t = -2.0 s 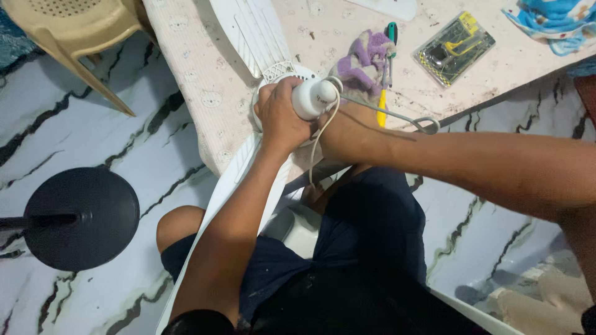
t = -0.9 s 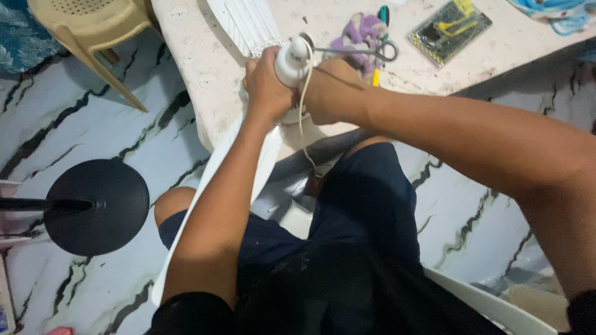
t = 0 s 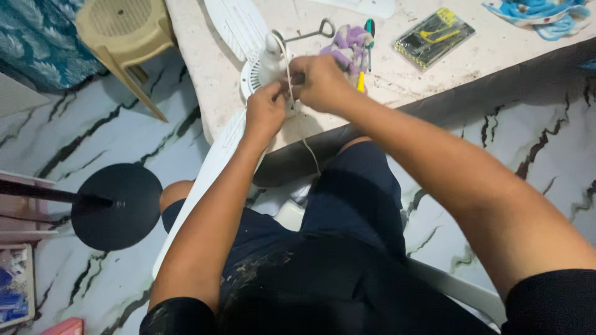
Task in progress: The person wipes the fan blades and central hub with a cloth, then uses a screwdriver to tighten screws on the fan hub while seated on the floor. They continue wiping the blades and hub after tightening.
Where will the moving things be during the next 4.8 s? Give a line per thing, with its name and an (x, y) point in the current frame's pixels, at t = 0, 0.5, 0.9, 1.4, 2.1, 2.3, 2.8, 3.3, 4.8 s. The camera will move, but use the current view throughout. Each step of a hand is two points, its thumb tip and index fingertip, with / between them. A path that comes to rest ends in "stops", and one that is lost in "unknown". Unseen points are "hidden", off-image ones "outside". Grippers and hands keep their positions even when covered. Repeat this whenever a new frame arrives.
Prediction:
left hand: (280, 96)/(284, 87) (291, 112)/(287, 98) (286, 114)/(282, 101) (281, 114)/(283, 104) (280, 116)/(282, 104) (284, 116)/(283, 104) (281, 114)/(282, 104) (283, 116)/(282, 103) (286, 111)/(283, 104)
right hand: (294, 89)/(292, 76) (298, 86)/(306, 70) (296, 84)/(305, 68) (296, 75)/(301, 63) (295, 75)/(304, 64) (299, 73)/(296, 63) (298, 74)/(304, 59) (296, 77)/(294, 59) (293, 80)/(293, 69)

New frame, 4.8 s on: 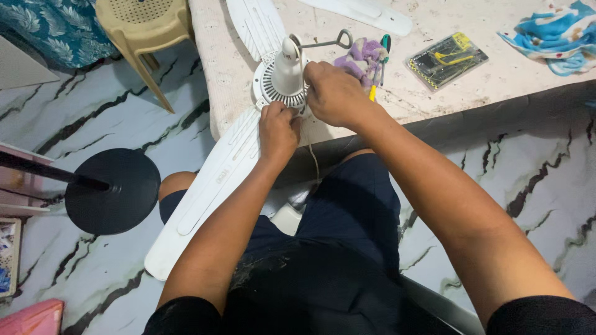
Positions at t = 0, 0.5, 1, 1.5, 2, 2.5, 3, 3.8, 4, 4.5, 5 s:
dark-handled screwdriver: (307, 100) (308, 100) (313, 97) (317, 90) (314, 89) (312, 83) (312, 82) (313, 84) (313, 88) (325, 88) (327, 88)
left hand: (299, 119)/(297, 112) (298, 120)/(298, 112) (298, 121)/(296, 112) (297, 121)/(298, 112) (296, 120)/(297, 112) (301, 107)/(302, 103) (298, 106)/(301, 101) (304, 105)/(304, 96) (306, 105)/(304, 98) (292, 105)/(298, 100) (296, 120)/(302, 111)
right hand: (311, 90)/(311, 79) (309, 90)/(320, 74) (313, 89)/(320, 72) (315, 91)/(314, 70) (314, 87)/(314, 68) (308, 91)/(306, 76) (311, 90)/(307, 74) (311, 87)/(304, 69) (308, 95)/(302, 70) (327, 78)/(324, 61) (328, 77)/(328, 62)

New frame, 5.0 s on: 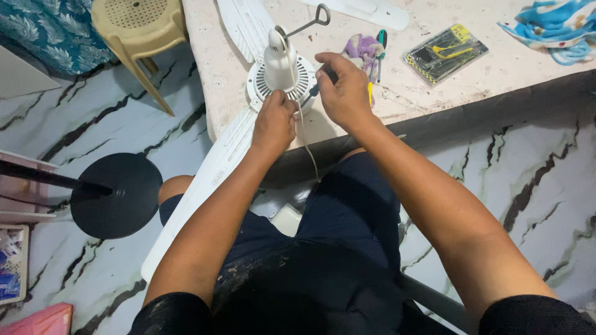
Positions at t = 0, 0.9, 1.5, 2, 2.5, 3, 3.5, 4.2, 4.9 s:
dark-handled screwdriver: (320, 85) (315, 88) (312, 91) (334, 71) (336, 76) (348, 84) (342, 88) (335, 91) (321, 83)
left hand: (291, 117)/(297, 108) (291, 120)/(288, 109) (292, 115)/(290, 103) (296, 88)/(256, 60) (296, 82)/(265, 53) (297, 90)/(269, 54) (296, 100)/(272, 60) (296, 100)/(272, 64) (303, 92)/(275, 52)
right hand: (320, 73)/(320, 58) (313, 77)/(315, 63) (313, 93)/(298, 67) (338, 67)/(341, 38) (340, 75)/(341, 47) (352, 80)/(349, 58) (347, 84)/(344, 64) (338, 89)/(333, 71) (322, 79)/(317, 69)

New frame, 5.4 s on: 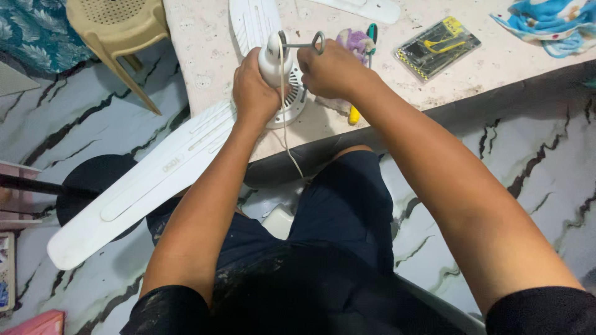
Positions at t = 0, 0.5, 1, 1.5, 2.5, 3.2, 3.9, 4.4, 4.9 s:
left hand: (290, 88)/(265, 52) (289, 90)/(261, 50) (299, 87)/(274, 58) (297, 91)/(277, 59) (291, 92)/(275, 60) (285, 96)/(270, 60) (286, 89)/(266, 54) stops
right hand: (305, 76)/(306, 65) (316, 85)/(313, 74) (313, 95)/(319, 85) (321, 95)/(319, 95) (321, 98)/(320, 96) (319, 102)/(316, 98) (317, 97)/(315, 84) (316, 93)/(311, 90) (309, 80)/(291, 64)

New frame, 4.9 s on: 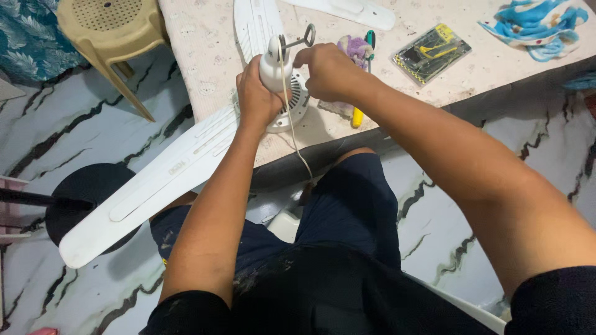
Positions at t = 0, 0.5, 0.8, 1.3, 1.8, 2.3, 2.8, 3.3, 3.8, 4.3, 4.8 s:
dark-handled screwdriver: (307, 97) (317, 84) (319, 83) (321, 86) (322, 83) (325, 86) (316, 86) (320, 82) (324, 82) (319, 82) (328, 76)
right hand: (315, 80)/(297, 65) (314, 73)/(315, 39) (319, 76)/(314, 51) (322, 75)/(320, 50) (318, 77)/(327, 48) (326, 78)/(328, 55) (319, 86)/(312, 56) (318, 80)/(325, 49) (329, 78)/(328, 56) (317, 79)/(318, 54) (333, 74)/(333, 52)

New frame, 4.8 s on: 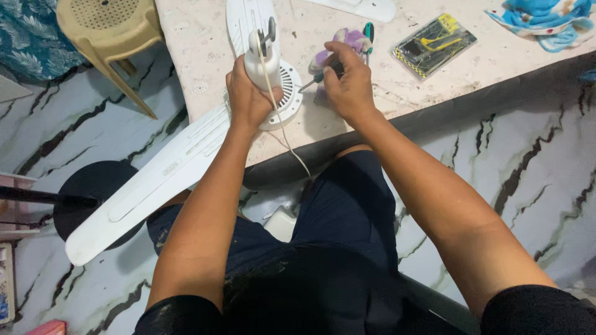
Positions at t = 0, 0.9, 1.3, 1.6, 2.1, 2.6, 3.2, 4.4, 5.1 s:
dark-handled screwdriver: (324, 74) (307, 77) (310, 76) (338, 83) (337, 84) (334, 85) stops
left hand: (275, 90)/(252, 55) (282, 93)/(257, 58) (287, 100)/(253, 60) (284, 98)/(245, 62) (284, 103)/(249, 71) (288, 106)/(256, 73) (289, 106)/(256, 73) (283, 86)/(263, 52) (264, 98)/(271, 61)
right hand: (329, 72)/(328, 49) (301, 67)/(312, 56) (312, 62)/(317, 59) (341, 70)/(348, 69) (340, 71)/(347, 71) (338, 73)/(343, 73) (337, 76)/(342, 77) stops

